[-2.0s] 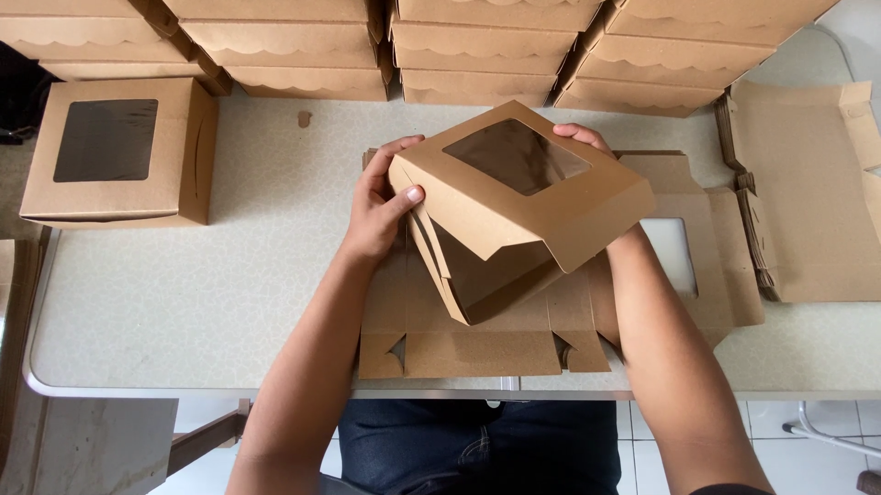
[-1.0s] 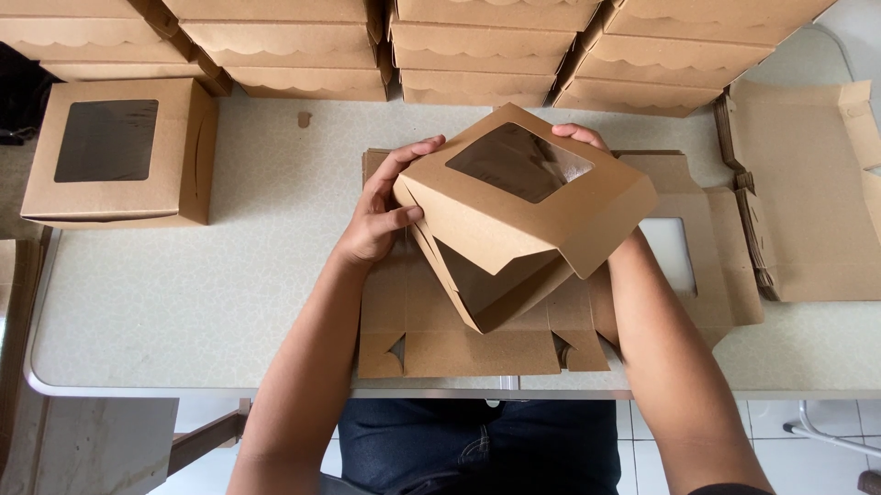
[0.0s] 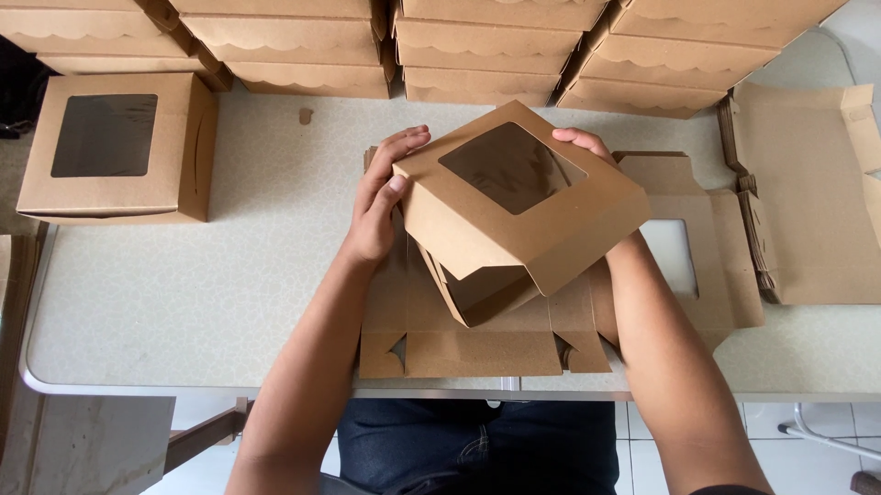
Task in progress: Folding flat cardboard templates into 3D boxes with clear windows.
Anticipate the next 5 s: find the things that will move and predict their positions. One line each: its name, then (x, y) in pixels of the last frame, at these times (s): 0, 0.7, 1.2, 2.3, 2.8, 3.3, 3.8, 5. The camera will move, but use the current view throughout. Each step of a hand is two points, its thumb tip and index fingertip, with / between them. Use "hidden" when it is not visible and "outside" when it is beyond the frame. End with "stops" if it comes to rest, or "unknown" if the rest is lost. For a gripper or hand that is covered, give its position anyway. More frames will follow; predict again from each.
left hand: (403, 182)/(426, 137) (418, 208)/(428, 142) (416, 209)/(430, 145) (399, 200)/(425, 142) (398, 202)/(432, 184) (419, 209)/(431, 150) (425, 195)/(418, 131) (458, 294)/(415, 125)
right hand: (556, 170)/(548, 130) (562, 183)/(553, 143) (560, 179)/(550, 139) (561, 183)/(551, 144) (562, 183)/(554, 146) (566, 177)/(559, 139) (558, 182)/(550, 144) (565, 186)/(554, 147)

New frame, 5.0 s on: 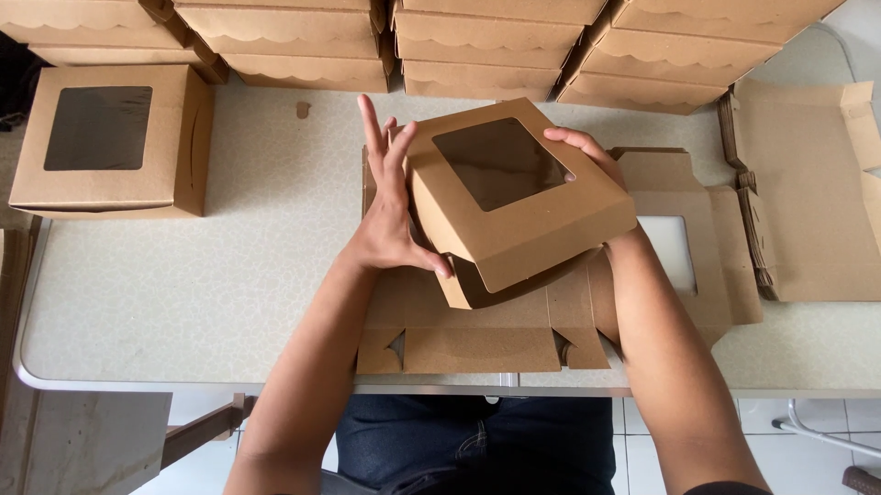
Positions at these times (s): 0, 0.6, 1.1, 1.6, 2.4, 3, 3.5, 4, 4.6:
brown cardboard box with clear window: (515, 199) (513, 201) (515, 196) (520, 160) (487, 152) (481, 148) (481, 146) (482, 145) (467, 160)
left hand: (457, 289)/(415, 118) (456, 280)/(457, 164) (462, 274)/(457, 155) (460, 284)/(465, 155) (427, 232)/(408, 115) (409, 192)/(406, 105) (420, 176)/(412, 113) (422, 182)/(437, 148) (367, 165)/(392, 154)
right hand: (565, 181)/(554, 142) (562, 172)/(551, 131) (557, 156)/(548, 105) (571, 176)/(565, 108) (580, 227)/(563, 112) (551, 205)/(551, 124) (548, 200)/(547, 125) (554, 199)/(546, 133) (503, 261)/(532, 156)

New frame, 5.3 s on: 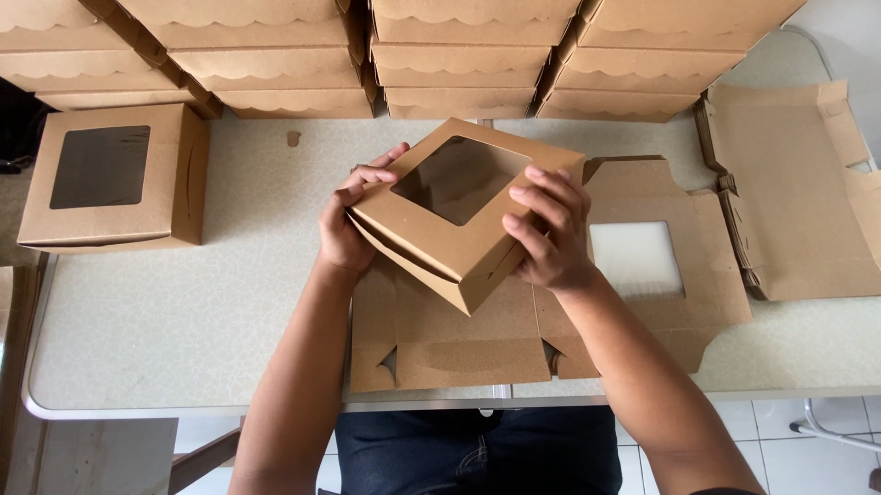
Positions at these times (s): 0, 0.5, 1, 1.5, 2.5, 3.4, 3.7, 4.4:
brown cardboard box with clear window: (461, 209) (451, 189) (439, 173) (430, 163) (254, 192) (65, 168) stops
left hand: (358, 198)/(390, 184) (337, 180)/(376, 185) (365, 183)/(380, 194) (363, 180)/(373, 196) (374, 163)/(398, 181) (371, 170)/(366, 206) (372, 171)/(369, 208) (398, 178)/(401, 190)
right hand: (477, 257)/(508, 215) (464, 282)/(474, 242) (458, 255)/(459, 227) (481, 217)/(486, 180) (324, 201)/(355, 118) (106, 162)/(155, 113) (78, 219)/(95, 127) (380, 200)/(369, 162)

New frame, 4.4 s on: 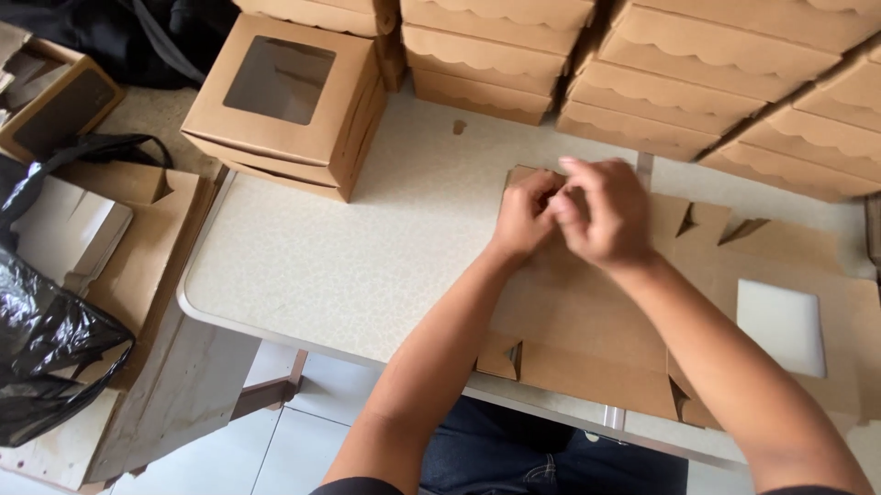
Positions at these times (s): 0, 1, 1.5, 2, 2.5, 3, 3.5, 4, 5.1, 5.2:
cardboard box template with window: (640, 302) (683, 313) (691, 313) (703, 311) (705, 275) (694, 268) (721, 233) (698, 165) (652, 208) (652, 209)
left hand: (572, 186)/(565, 197) (574, 194)/(579, 183) (575, 203)/(577, 199) (586, 199)/(580, 202) (561, 179)/(560, 181) (564, 184)/(571, 181) (527, 165)/(528, 163) (511, 157)/(514, 158) (562, 207)/(577, 171) (558, 197)/(573, 170)
right hand: (554, 202)/(558, 164) (665, 216)/(671, 206) (678, 221)/(682, 219) (697, 224)/(701, 215) (751, 246)/(780, 202) (811, 211)/outside outside (744, 202)/(776, 199) (720, 220)/(755, 201) (727, 218)/(753, 203)

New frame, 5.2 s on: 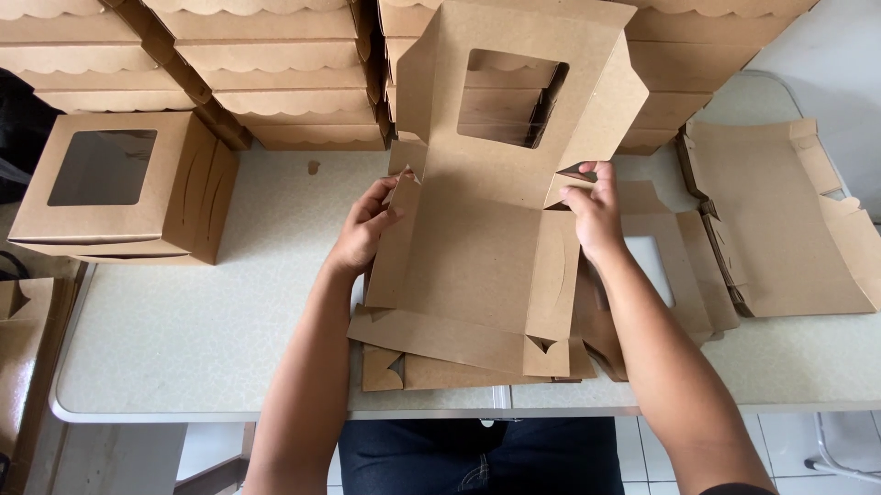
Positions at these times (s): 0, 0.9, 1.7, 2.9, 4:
cardboard box template with window: (485, 199) (483, 201) (484, 204) (472, 221) (518, 226)
left hand: (403, 209)/(409, 182) (407, 206)/(375, 166) (410, 203)/(405, 167) (403, 199)/(399, 173) (440, 231)/(441, 181)
right hand: (567, 190)/(583, 172) (590, 176)/(580, 163) (571, 197)/(558, 172) (554, 235)/(544, 220) (575, 191)/(572, 181)

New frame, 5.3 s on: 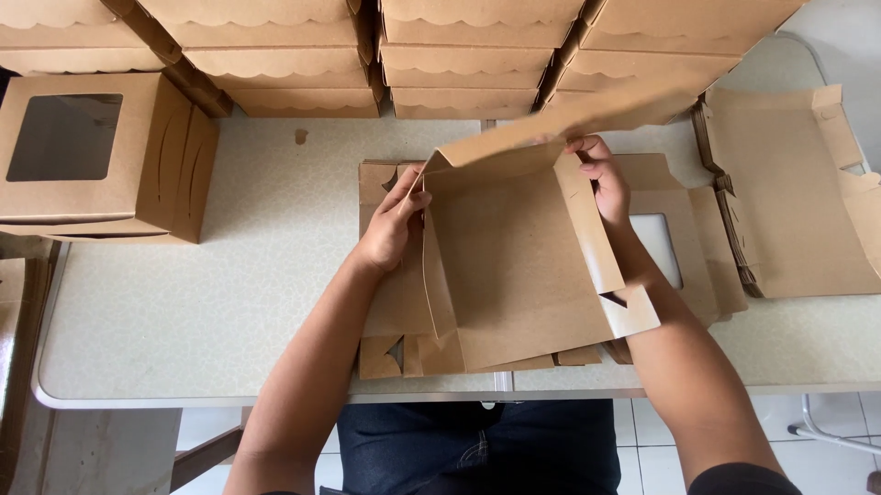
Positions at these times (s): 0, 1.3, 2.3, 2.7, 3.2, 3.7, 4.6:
cardboard box template with window: (507, 220) (524, 205) (506, 203) (520, 189) (552, 198) (520, 204) (426, 154)
left hand: (428, 198)/(441, 158) (460, 231)/(463, 196) (426, 198)/(433, 179) (444, 203)/(443, 180) (474, 224)/(474, 202) (439, 187)/(446, 180) (347, 159)/(336, 141)
right hand: (585, 167)/(573, 153) (582, 170)/(572, 155) (569, 174)/(562, 150) (505, 246)/(509, 236) (490, 237)/(511, 254) (480, 243)/(489, 250) (595, 170)/(563, 154)

